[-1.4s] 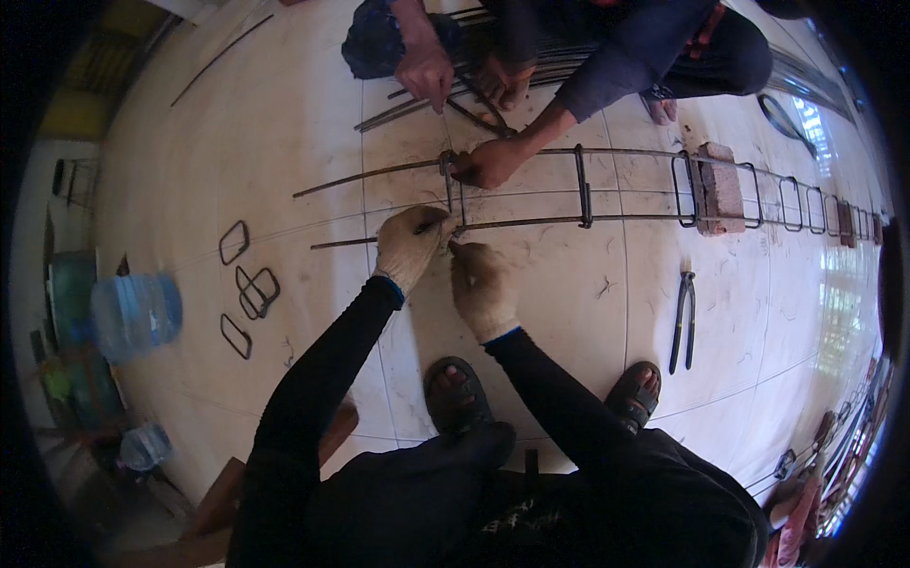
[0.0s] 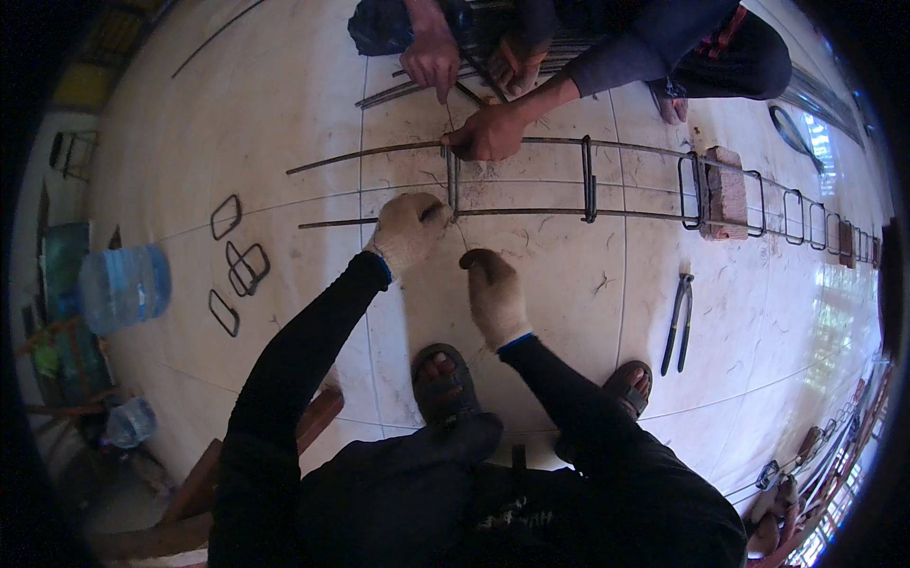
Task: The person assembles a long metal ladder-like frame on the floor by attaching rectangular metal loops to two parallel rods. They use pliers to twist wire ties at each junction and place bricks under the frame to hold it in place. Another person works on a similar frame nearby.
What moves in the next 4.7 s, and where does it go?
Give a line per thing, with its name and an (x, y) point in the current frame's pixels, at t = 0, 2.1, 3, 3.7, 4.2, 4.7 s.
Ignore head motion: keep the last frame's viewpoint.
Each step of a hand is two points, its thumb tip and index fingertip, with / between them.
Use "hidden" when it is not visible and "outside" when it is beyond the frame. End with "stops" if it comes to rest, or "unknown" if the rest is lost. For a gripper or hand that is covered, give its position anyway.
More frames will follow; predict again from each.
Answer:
black long-handled pliers: (680, 318) (680, 318) (680, 318) (680, 318) (675, 311) (517, 314)
thin tie wire: (462, 239) (455, 230) (437, 218) (474, 222) (442, 223) (409, 255)
left hand: (445, 215)/(437, 220) (460, 215)/(452, 211) (415, 220)/(424, 220) (475, 215)/(450, 219) (437, 227)/(428, 224) (382, 270)/(378, 274)
right hand: (473, 262)/(465, 258) (449, 226)/(434, 231) (453, 207)/(448, 219) (703, 345)/(708, 332) (664, 325)/(674, 326) (511, 321)/(492, 307)

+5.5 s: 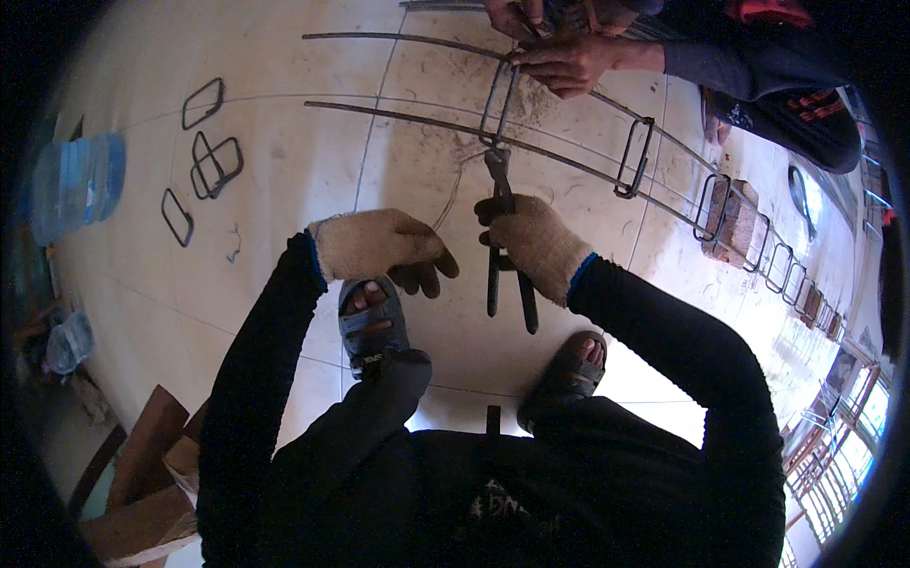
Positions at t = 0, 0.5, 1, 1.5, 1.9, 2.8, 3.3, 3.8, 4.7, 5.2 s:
black long-handled pliers: (508, 234) (494, 233) (505, 234) (503, 230) (492, 228) (489, 234) (508, 226) (508, 229) (500, 233) (498, 231)
thin tie wire: (454, 192) (465, 193) (458, 183) (467, 197) (468, 165) hidden hidden hidden hidden hidden
left hand: (444, 245)/(441, 272) (453, 266)/(444, 287) (439, 236)/(436, 271) (456, 277)/(452, 287) (418, 220)/(440, 214) (488, 169)/(507, 194) (513, 175)/(512, 197) (525, 181)/(511, 210) (513, 194)/(526, 212) (521, 195)/(520, 207)
right hand: (486, 245)/(474, 229) (471, 235)/(459, 225) (492, 218)/(473, 208) (481, 206)/(474, 211) (484, 188)/(471, 208) (498, 191)/(479, 199) (484, 260)/(524, 235) (488, 267)/(496, 265) (466, 267)/(471, 267) (480, 261)/(472, 274)

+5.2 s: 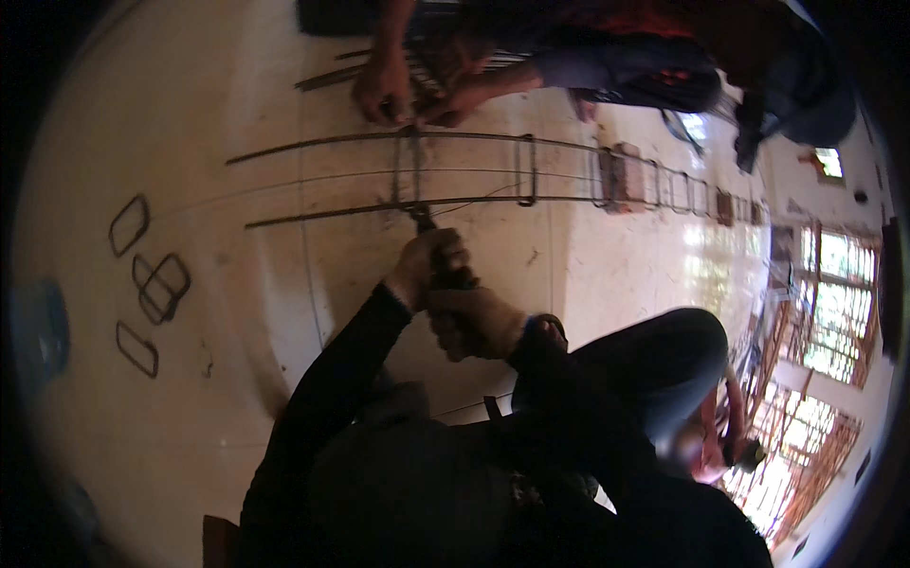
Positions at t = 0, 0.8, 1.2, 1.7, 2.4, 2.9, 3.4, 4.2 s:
black long-handled pliers: (442, 267) (448, 263) (444, 261) (441, 265) (435, 297) stops
rectangular metal loop: (152, 288) (152, 288) (152, 288) (152, 288) (152, 288) (152, 288) (104, 323) (213, 196)
left hand: (445, 231)/(447, 241) (461, 230)/(467, 245) (463, 234)/(460, 251) (452, 226)/(458, 245) (446, 274)/(427, 276) (194, 262)/(184, 287) (112, 337)/(118, 345) (215, 236)/(207, 240)
right hand: (434, 297)/(431, 310) (452, 308)/(452, 305) (450, 303)/(459, 299) (427, 303)/(430, 313) (443, 335)/(439, 331) (419, 279)/(413, 262) (485, 293)/(472, 276) (447, 326)/(436, 315)

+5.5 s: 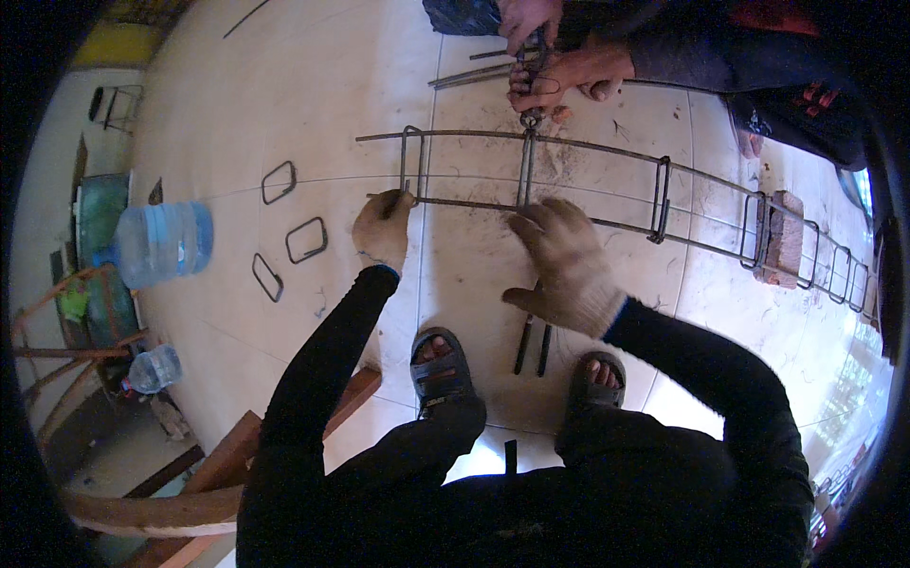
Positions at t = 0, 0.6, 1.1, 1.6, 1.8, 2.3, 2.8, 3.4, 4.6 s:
black long-handled pliers: (536, 327) (536, 327) (536, 327) (536, 327) (536, 327) (536, 327) (536, 327) (502, 340) (465, 332)
rectangular metal loop: (412, 165) (410, 173) (409, 184) (416, 170) (411, 174) (412, 186) (412, 186) (412, 186) (377, 182)
thin tie wire: hidden (560, 334) (560, 334) (560, 334) (560, 334) (560, 334) (563, 322) (544, 270) (474, 273)
left hand: (407, 197)/(402, 196) (407, 205)/(406, 198) (404, 213)/(405, 201) (431, 190)/(417, 193) (416, 188)/(403, 196) (472, 232)/(445, 225) (554, 271)/(531, 268) (495, 289)/(494, 283) (382, 179)/(378, 185)
right hand: (521, 279)/(511, 229) (467, 227)/(443, 242) (465, 235)/(446, 256) (510, 308)/(506, 300) (547, 318)/(552, 316) (565, 286)/(577, 272) (561, 284)/(572, 280) (552, 283)/(562, 278) (476, 286)/(476, 291)

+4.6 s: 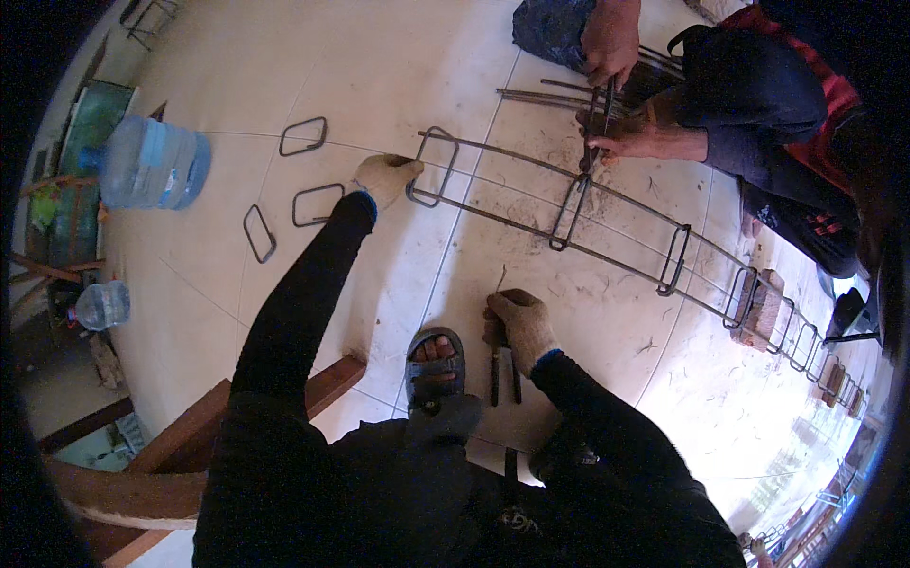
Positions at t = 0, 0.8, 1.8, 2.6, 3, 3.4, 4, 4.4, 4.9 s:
rectangular metal loop: (432, 166) (476, 175) (475, 164) (475, 171) (482, 165) (472, 165) stops
thin tie wire: (500, 281) (465, 214) (464, 208) (452, 213) (451, 202) (446, 205) (444, 209) (442, 206) (448, 199)
left hand: (424, 165)/(413, 171) (461, 183)/(451, 174) (469, 182)/(462, 172) (445, 184)/(436, 181) (449, 186)/(443, 181) (448, 191)/(443, 181) (437, 199)/(441, 188) stops
right hand: (494, 295)/(489, 300) (460, 219)/(462, 225) (461, 216)/(463, 216) (453, 219)/(450, 219) (450, 209)/(448, 209) (451, 210)/(445, 215) (439, 217)/(435, 221) (446, 217)/(446, 203) (453, 194)/(456, 184)

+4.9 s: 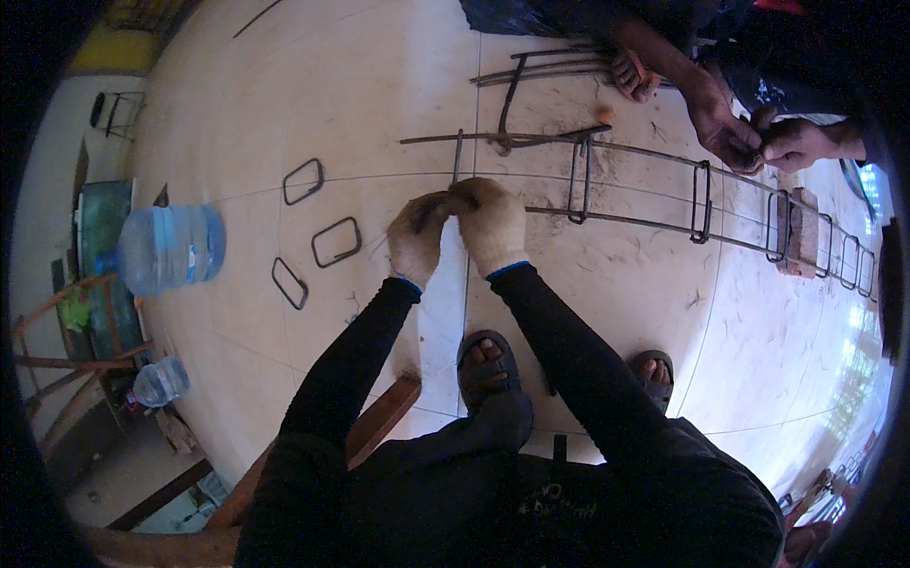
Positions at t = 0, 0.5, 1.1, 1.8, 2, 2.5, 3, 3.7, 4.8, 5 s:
left hand: (441, 207)/(444, 199) (443, 196)/(446, 198) (444, 196)/(437, 193) (450, 206)/(445, 213) (439, 218)/(440, 223) (438, 217)/(435, 217) (458, 226)/(456, 220) (425, 192)/(430, 196) (430, 188)/(437, 190) (436, 177)/(438, 175)
right hand: (455, 200)/(455, 189) (458, 233)/(451, 226) (458, 235)/(452, 227) (454, 221)/(453, 196) (448, 212)/(448, 200) (441, 215)/(449, 202) (440, 209)/(451, 202) (451, 207)/(454, 197) (462, 206)/(459, 203) (466, 204)/(459, 199)

